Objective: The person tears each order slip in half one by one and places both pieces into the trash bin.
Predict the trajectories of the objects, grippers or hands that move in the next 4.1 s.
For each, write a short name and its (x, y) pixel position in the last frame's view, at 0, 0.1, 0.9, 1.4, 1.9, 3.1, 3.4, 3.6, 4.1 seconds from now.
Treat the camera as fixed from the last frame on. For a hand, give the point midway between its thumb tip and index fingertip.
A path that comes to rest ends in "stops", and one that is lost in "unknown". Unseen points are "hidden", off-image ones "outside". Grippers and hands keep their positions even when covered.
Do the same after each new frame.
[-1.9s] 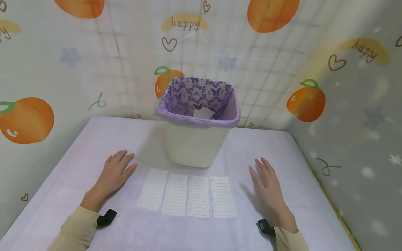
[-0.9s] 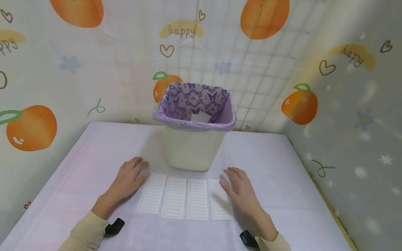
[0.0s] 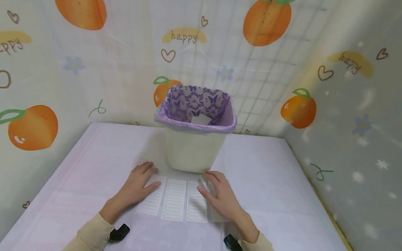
left hand: (173, 175) (175, 176) (175, 182) (175, 183) (172, 187) (173, 184) (171, 181) (169, 178) (169, 176)
right hand: (213, 179) (214, 180) (200, 183) (195, 187) (196, 189) (196, 191) stops

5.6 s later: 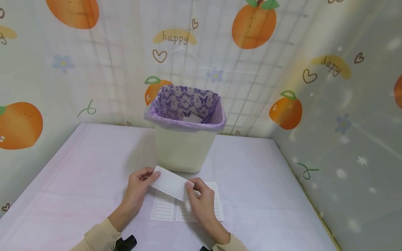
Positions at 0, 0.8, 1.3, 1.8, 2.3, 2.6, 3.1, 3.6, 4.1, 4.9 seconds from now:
white lined order slip: (171, 183) (172, 196) (173, 197) (174, 198) (174, 199) (174, 197) (177, 187) (181, 180) (188, 169) (189, 153)
left hand: (174, 171) (181, 181) (183, 184) (184, 185) (184, 186) (186, 184) (189, 174) (193, 166) (199, 157) (202, 142)
right hand: (199, 181) (194, 184) (192, 186) (192, 187) (191, 188) (192, 185) (195, 176) (199, 168) (205, 158) (208, 144)

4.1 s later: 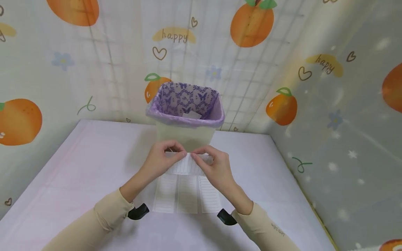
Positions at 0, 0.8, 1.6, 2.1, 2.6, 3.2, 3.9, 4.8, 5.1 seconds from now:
white lined order slip: (188, 164) (190, 148) (192, 119) (195, 106) (197, 94) (198, 87) (196, 87) (192, 89) (194, 89)
left hand: (199, 152) (202, 138) (203, 108) (207, 99) (206, 85) (210, 78) (209, 78) (204, 86) (201, 88)
right hand: (205, 153) (208, 139) (209, 109) (213, 99) (214, 86) (214, 78) (213, 78) (214, 74) (217, 71)

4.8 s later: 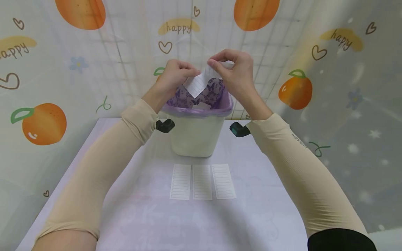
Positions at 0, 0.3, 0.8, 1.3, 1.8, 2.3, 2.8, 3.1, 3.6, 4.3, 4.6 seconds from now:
white lined order slip: (200, 82) (202, 81) (186, 88) (184, 85) hidden hidden hidden hidden hidden hidden hidden
left hand: (212, 77) (209, 79) (202, 78) (199, 77) (187, 77) (174, 80) (165, 87) (166, 93) (166, 103) (167, 118) (169, 123)
right hand: (222, 63) (224, 60) (227, 55) (224, 69) (241, 78) (254, 85) (260, 99) (260, 106) (260, 116) (253, 129) (251, 134)

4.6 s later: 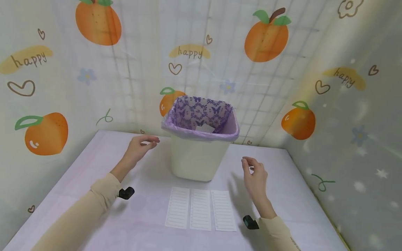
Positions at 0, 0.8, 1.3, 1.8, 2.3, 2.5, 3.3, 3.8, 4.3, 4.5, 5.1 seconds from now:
white lined order slip: (178, 207) (178, 207) (178, 207) (178, 207) (178, 207) (178, 207) (178, 207) (178, 207) (179, 209) (178, 210) (188, 195)
left hand: (172, 141) (173, 158) (174, 163) (176, 165) (184, 172) (187, 175) (194, 189) (194, 193) (192, 195) (192, 196) (192, 185)
right hand: (254, 158) (253, 169) (253, 171) (249, 173) (229, 184) (224, 186) (220, 190) stops

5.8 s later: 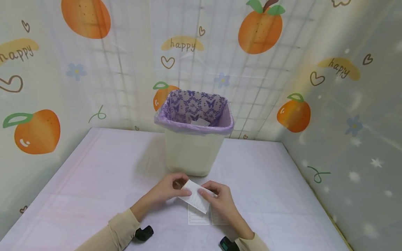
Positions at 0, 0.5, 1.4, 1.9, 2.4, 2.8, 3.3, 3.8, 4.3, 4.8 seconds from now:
white lined order slip: (196, 196) (193, 198) (194, 203) (194, 204) (194, 205) (194, 205) (194, 202) (195, 194) (196, 183) (199, 172)
left hand: (204, 185) (204, 187) (207, 189) (208, 190) (208, 190) (208, 190) (207, 187) (209, 179) (209, 169) (212, 159)
right hand: (212, 187) (210, 189) (210, 190) (210, 191) (210, 191) (210, 192) (210, 188) (211, 181) (212, 171) (216, 160)

